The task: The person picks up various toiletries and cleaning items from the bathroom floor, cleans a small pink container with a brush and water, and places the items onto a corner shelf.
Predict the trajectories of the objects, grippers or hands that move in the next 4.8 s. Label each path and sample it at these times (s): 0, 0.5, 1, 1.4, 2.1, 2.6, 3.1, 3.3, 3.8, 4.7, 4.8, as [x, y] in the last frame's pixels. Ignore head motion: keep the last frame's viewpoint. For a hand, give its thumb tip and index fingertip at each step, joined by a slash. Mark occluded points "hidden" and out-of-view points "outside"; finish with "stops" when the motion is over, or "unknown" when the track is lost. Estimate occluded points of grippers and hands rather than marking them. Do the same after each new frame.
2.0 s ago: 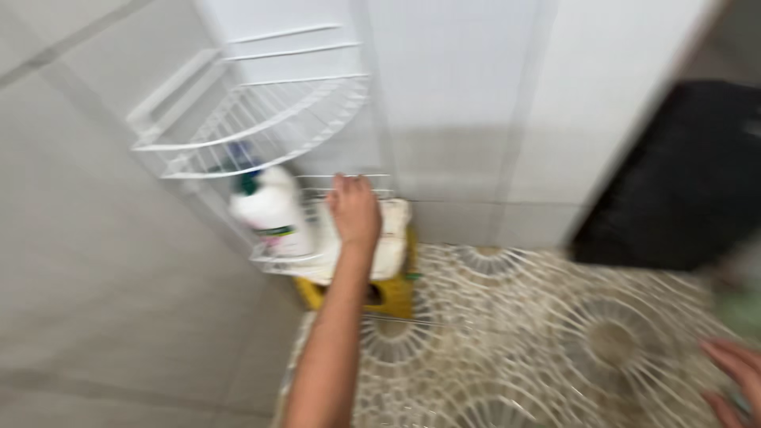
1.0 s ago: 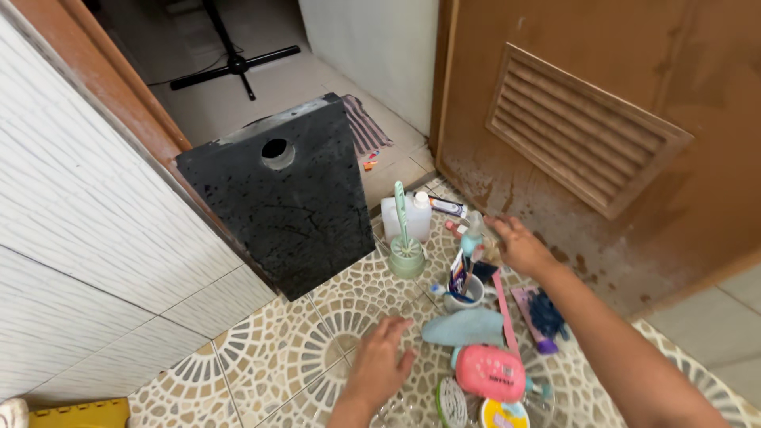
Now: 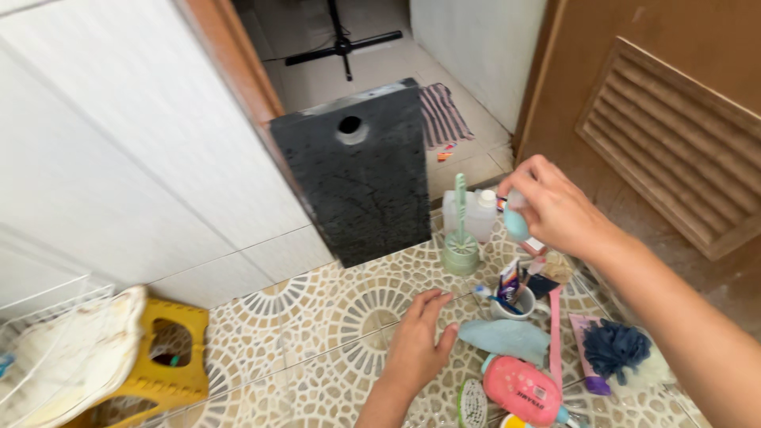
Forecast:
light blue round bottle with clear pump: [516, 221] [308, 349] [195, 334] [98, 330] outside outside outside outside outside outside outside
left hand: [456, 328]/[448, 295] [292, 422]/[271, 342] [141, 414]/[101, 364] [9, 427]/outside [15, 425]/outside outside outside outside outside stops
right hand: [525, 212]/[506, 194] [253, 333]/[229, 316] [139, 403]/[166, 337] [12, 404]/[37, 336] outside outside outside outside outside outside outside

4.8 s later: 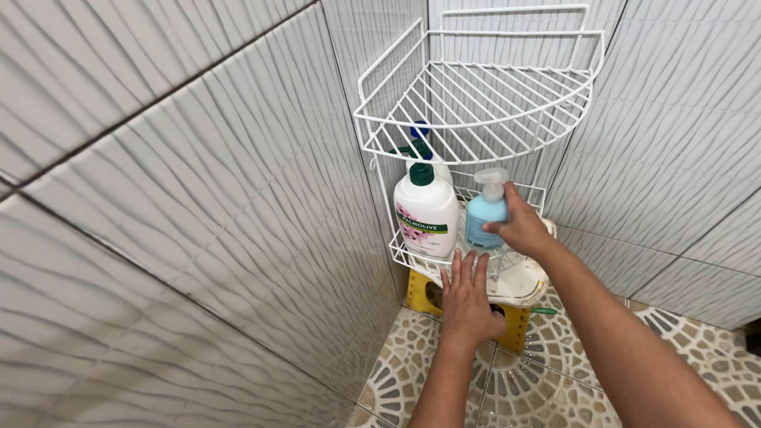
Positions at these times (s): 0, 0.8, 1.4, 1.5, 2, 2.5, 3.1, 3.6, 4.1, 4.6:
light blue round bottle with clear pump: [486, 219] [480, 236] stops
white plastic jug with yellow label: hidden hidden outside outside outside outside outside outside outside [644, 235]
left hand: [492, 316]/[481, 254] [494, 314]/[482, 257] [501, 315]/[486, 273] [544, 331]/[540, 285] outside outside outside outside outside [637, 271]/[621, 212]
right hand: [481, 227]/[493, 187] [484, 241]/[494, 193] outside outside outside outside outside outside outside [622, 285]/[678, 222]

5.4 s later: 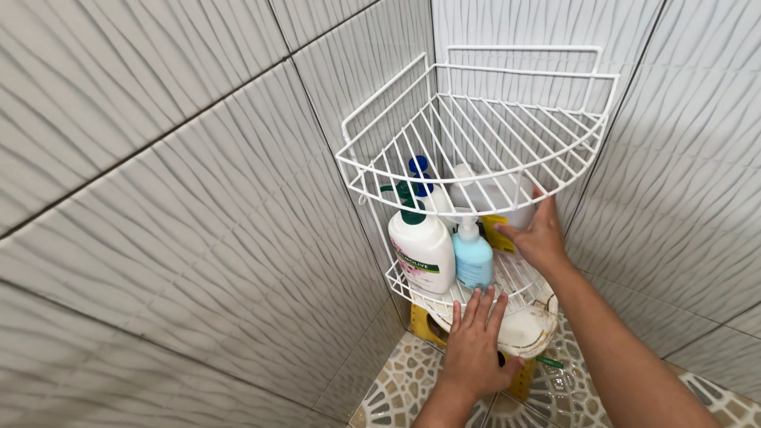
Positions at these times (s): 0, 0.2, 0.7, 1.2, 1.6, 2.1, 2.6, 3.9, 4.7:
white plastic jug with yellow label: [497, 204] [485, 199] [487, 217] stops
left hand: [520, 364]/[500, 294] [518, 360]/[498, 292] [514, 361]/[496, 294] [579, 361]/[561, 310] outside unknown
right hand: [497, 227]/[537, 185] [486, 228]/[520, 182] [506, 228]/[531, 189] outside unknown

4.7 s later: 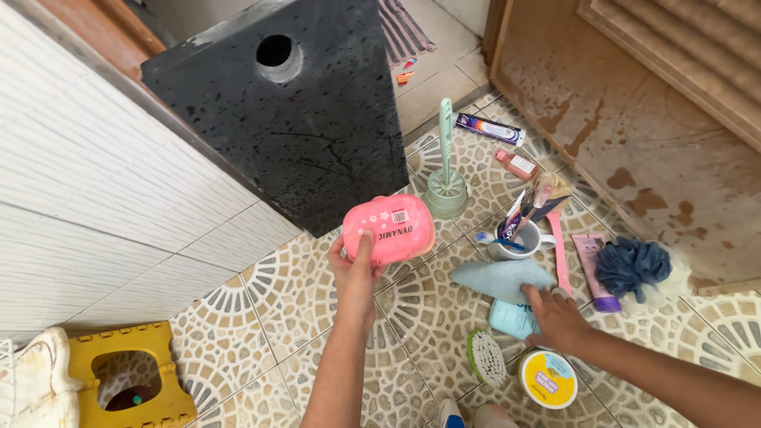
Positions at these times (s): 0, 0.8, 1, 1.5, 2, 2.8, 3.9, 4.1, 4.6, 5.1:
pink soap case: [389, 229] [275, 259] [184, 309] outside outside outside outside [1, 350] outside outside
light blue flat bottle with blue pump: [515, 317] [466, 260] [314, 219] outside outside outside outside stops
left hand: [366, 234]/[350, 235] [218, 280]/[206, 275] [86, 349]/[95, 334] outside outside outside outside outside outside outside
right hand: [530, 343]/[525, 288] [459, 291]/[462, 247] [306, 259]/[314, 214] outside outside outside outside outside outside outside

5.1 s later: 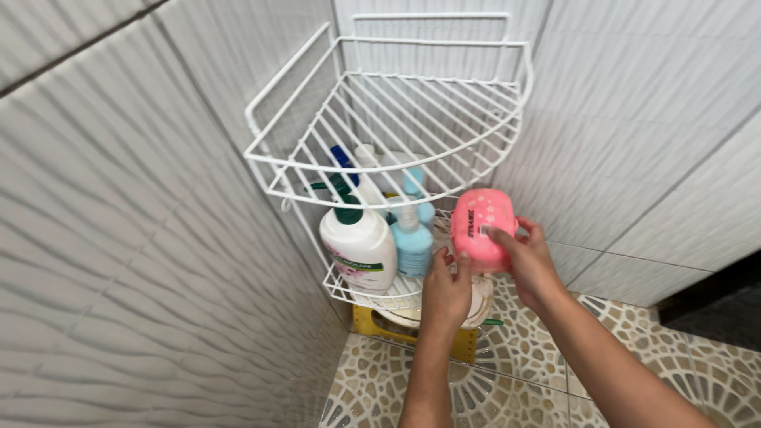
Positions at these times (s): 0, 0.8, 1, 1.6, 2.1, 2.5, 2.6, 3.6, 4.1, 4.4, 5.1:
pink soap case: [484, 229] [658, 321] [706, 361] [704, 415] outside outside outside outside outside outside outside
left hand: [466, 254]/[449, 249] [643, 317]/[640, 305] [688, 354]/[687, 344] [700, 418]/[675, 401] outside outside outside outside outside outside outside
right hand: [491, 228]/[510, 218] outside outside outside [688, 359]/[669, 320] outside outside outside outside unknown

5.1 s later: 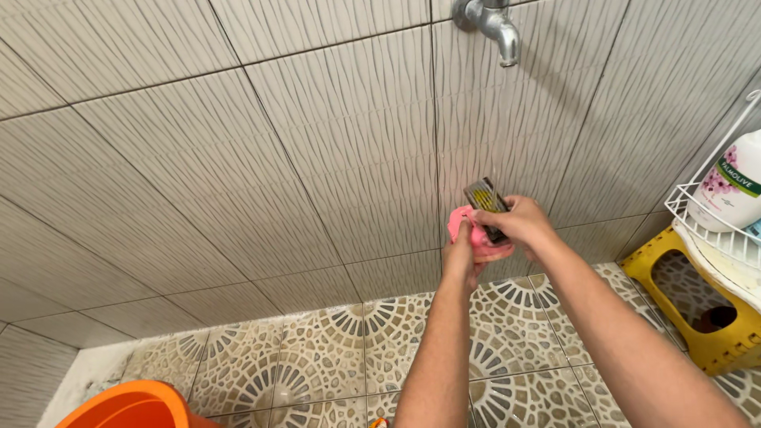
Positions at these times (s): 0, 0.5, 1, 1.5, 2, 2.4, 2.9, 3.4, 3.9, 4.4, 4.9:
pink soap case: [476, 234] [478, 233] [492, 229] [487, 257] [454, 261] [411, 321] [384, 391] [386, 387] [403, 403] [371, 391] [388, 405]
dark scrub brush: [487, 207] [505, 205] [534, 188] [562, 22] [475, 258] [400, 373] outside outside outside outside outside
metal faucet handle: [495, 2] [495, 2] [495, 2] outside [507, 10] hidden hidden hidden hidden hidden hidden
left hand: [464, 220]/[478, 225] [478, 217]/[489, 222] [492, 258]/[474, 226] [482, 256]/[479, 243] [454, 259]/[440, 247] [409, 339]/[394, 317] [358, 404]/[380, 363] [365, 397]/[400, 371] [369, 403]/[386, 374] [360, 398]/[389, 364] [351, 412]/[393, 370]
right hand: [476, 212]/[486, 215] [492, 220]/[526, 191] [520, 205]/[554, 180] [535, 12]/outside [477, 258]/[482, 223] [412, 354]/[409, 320] [393, 370]/[403, 337] outside/[361, 417] [381, 371]/[375, 343] outside/[345, 397] [389, 397]/[374, 362]

